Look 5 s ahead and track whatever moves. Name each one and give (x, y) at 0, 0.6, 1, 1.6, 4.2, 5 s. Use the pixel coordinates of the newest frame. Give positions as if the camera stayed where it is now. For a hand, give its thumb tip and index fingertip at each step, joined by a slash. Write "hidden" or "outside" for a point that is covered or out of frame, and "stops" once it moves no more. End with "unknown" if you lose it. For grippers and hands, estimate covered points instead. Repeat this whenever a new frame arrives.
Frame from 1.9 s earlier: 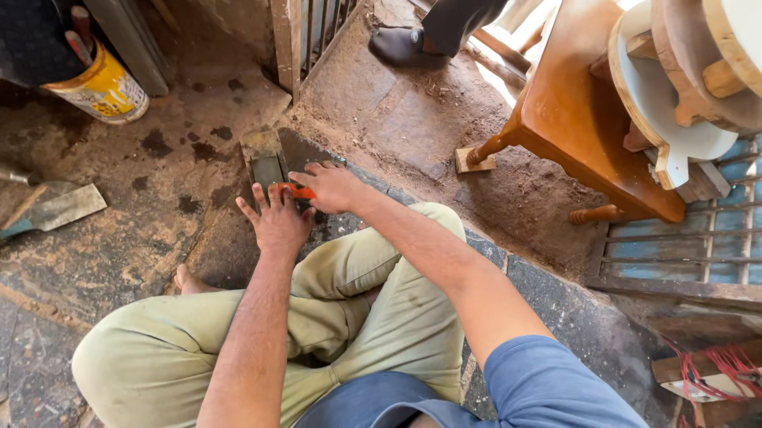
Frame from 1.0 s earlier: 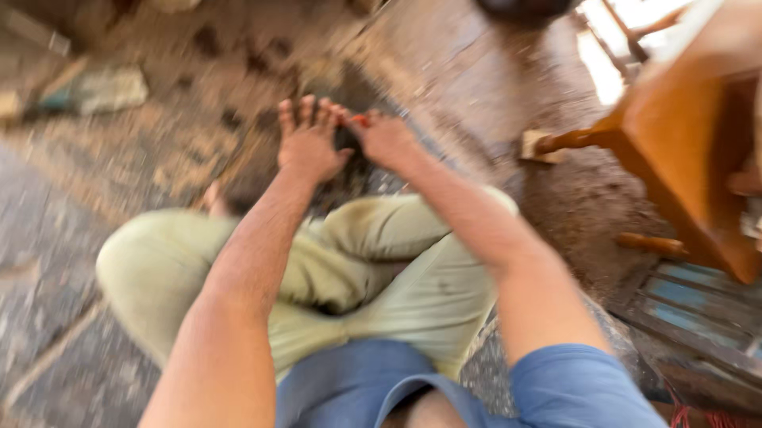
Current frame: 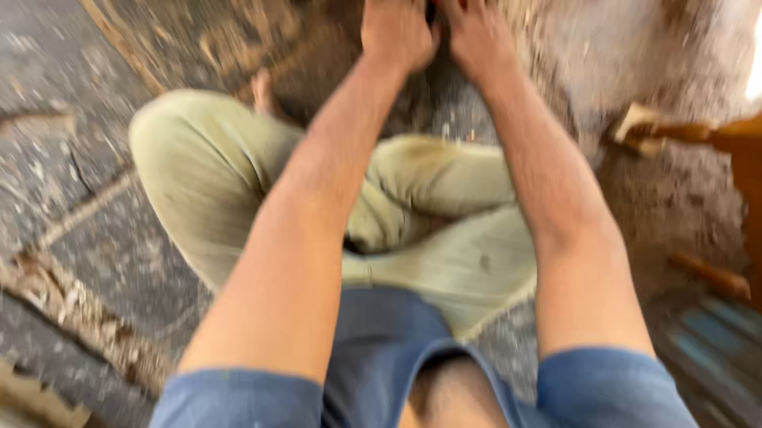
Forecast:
flat steel blade with an orange end: (470, 16) outside (490, 15) (463, 54) (490, 20) (471, 20)
left hand: (440, 39)/outside (473, 100)/(486, 47) (481, 59)/(481, 0) (464, 84)/(464, 23) (473, 65)/(472, 14) (464, 63)/(462, 15)
right hand: (451, 37)/outside (538, 1)/(516, 0) (502, 19)/outside (468, 63)/(471, 28) (480, 2)/(488, 1) (471, 19)/(469, 17)

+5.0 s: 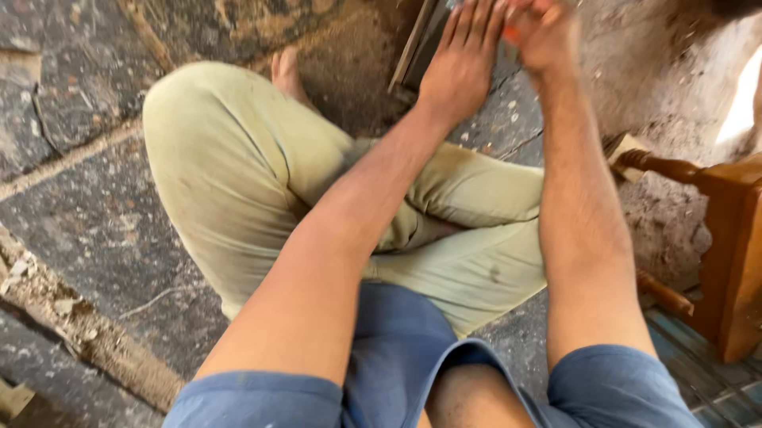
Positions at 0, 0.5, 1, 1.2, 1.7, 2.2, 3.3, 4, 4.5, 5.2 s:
flat steel blade with an orange end: (500, 24) (481, 60) (516, 24) (478, 59) (513, 34) (516, 0) (478, 21) (473, 18) (461, 3) (471, 66)
left hand: (484, 68)/(492, 18) (478, 88)/(487, 25) (472, 81)/(496, 22) (473, 97)/(486, 31) (487, 85)/(496, 23) (498, 60)/outside (460, 77)/(458, 9) (444, 82)/(444, 12) (437, 23)/outside (468, 41)/(468, 27)
right hand: (500, 24)/(499, 21) (496, 36)/(493, 31) (521, 12)/(520, 2) (500, 40)/(497, 35) (513, 16)/(524, 19) unknown

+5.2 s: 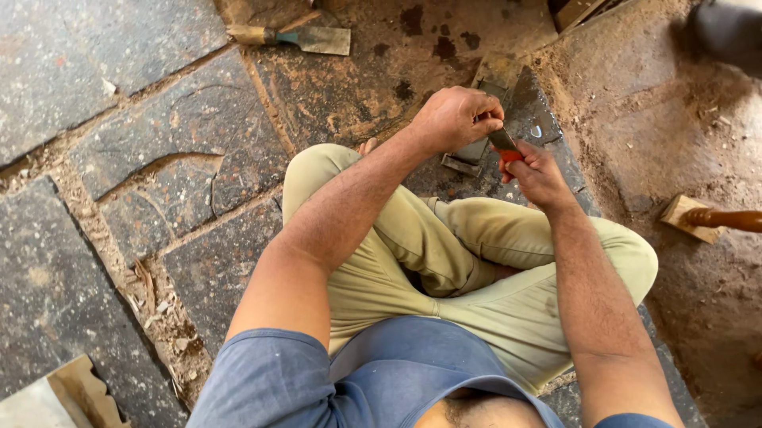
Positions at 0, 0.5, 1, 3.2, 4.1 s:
flat steel blade with an orange end: (505, 145) (531, 138) (507, 104) (536, 103) (480, 138)
left hand: (497, 125)/(496, 117) (482, 116)/(475, 112) (505, 114)/(476, 127) (447, 100)/(439, 97) (483, 167)/(469, 123)
right hand: (509, 164)/(494, 152) (526, 157)/(520, 141) (487, 116)/(509, 94) (532, 125)/(536, 112) (485, 138)/(492, 125)

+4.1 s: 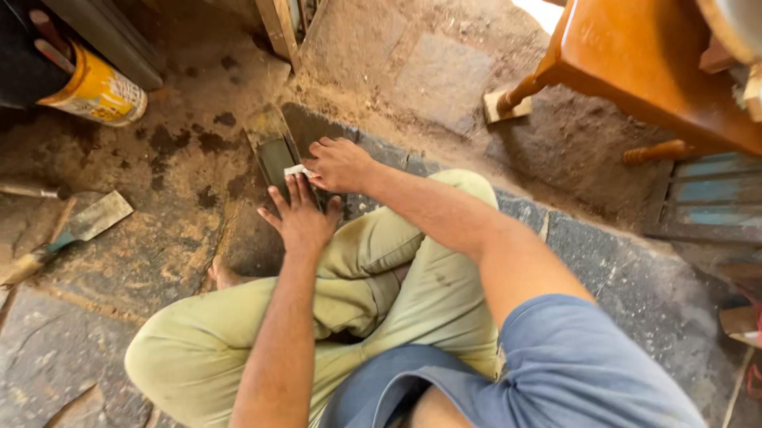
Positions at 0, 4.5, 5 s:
flat steel blade with an orange end: (306, 172) hidden (310, 137)
left hand: (331, 190)/(291, 165) (351, 157)/(317, 121) (341, 169)/(306, 141)
right hand: (307, 172)/(303, 157) (330, 116)/(315, 114) (341, 137)/(326, 139)

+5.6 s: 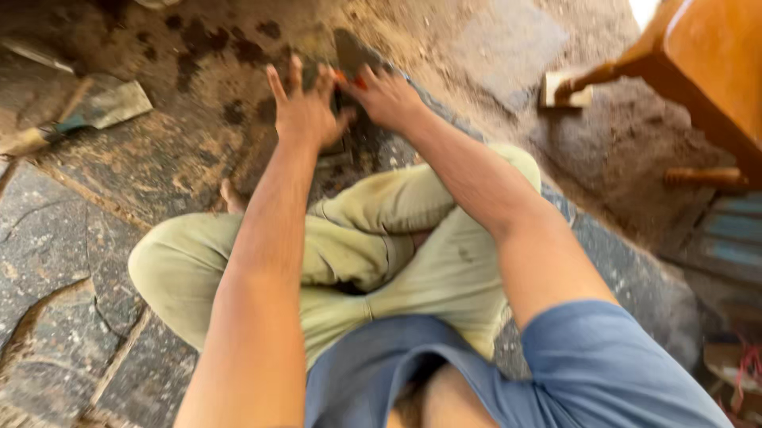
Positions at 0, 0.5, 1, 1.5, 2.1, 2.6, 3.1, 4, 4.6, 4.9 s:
flat steel blade with an orange end: (339, 78) (327, 91) (339, 110) (324, 70) (349, 97) (336, 80) (338, 71) (347, 116) (334, 122) (330, 124)
left hand: (360, 119)/(334, 71) (346, 122)/(315, 85) (346, 125)/(319, 90) (349, 123)/(319, 86) (362, 127)/(332, 89) (355, 122)/(328, 85) (304, 72)/(278, 44) (325, 105)/(320, 109) (316, 99)/(314, 97) (318, 101)/(314, 94)
right hand: (362, 105)/(341, 85) (351, 117)/(325, 92) (352, 120)/(326, 94) (354, 115)/(332, 85) (369, 118)/(343, 90) (366, 118)/(346, 91) (362, 106)/(337, 55) (347, 140)/(343, 122) (560, 265)/(603, 100) (475, 312)/(437, 204)

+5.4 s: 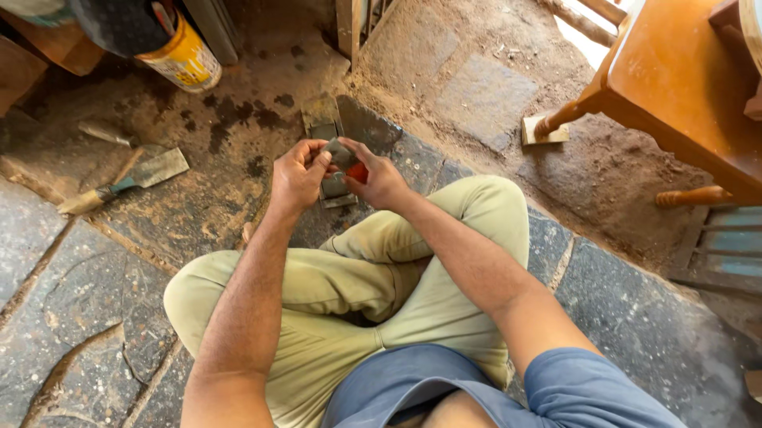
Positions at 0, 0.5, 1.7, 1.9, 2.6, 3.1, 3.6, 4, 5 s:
flat steel blade with an orange end: (348, 163) (342, 169) (334, 163) (356, 146) (351, 161) (351, 162) (347, 165) stops
left hand: (327, 156)/(329, 149) (323, 158)/(317, 156) (298, 163)/(297, 158) (298, 159)/(297, 157) (328, 163)/(325, 158) (325, 160)/(319, 156) (312, 161)/(313, 157) (317, 165)/(316, 158) (313, 158)/(312, 158)
right hand: (344, 184)/(343, 138) (349, 183)/(335, 148) (343, 174)/(336, 140) (350, 163)/(353, 122) (349, 177)/(352, 151) (349, 177)/(353, 149) (349, 179)/(346, 148) (348, 186)/(341, 153) (348, 179)/(344, 151)

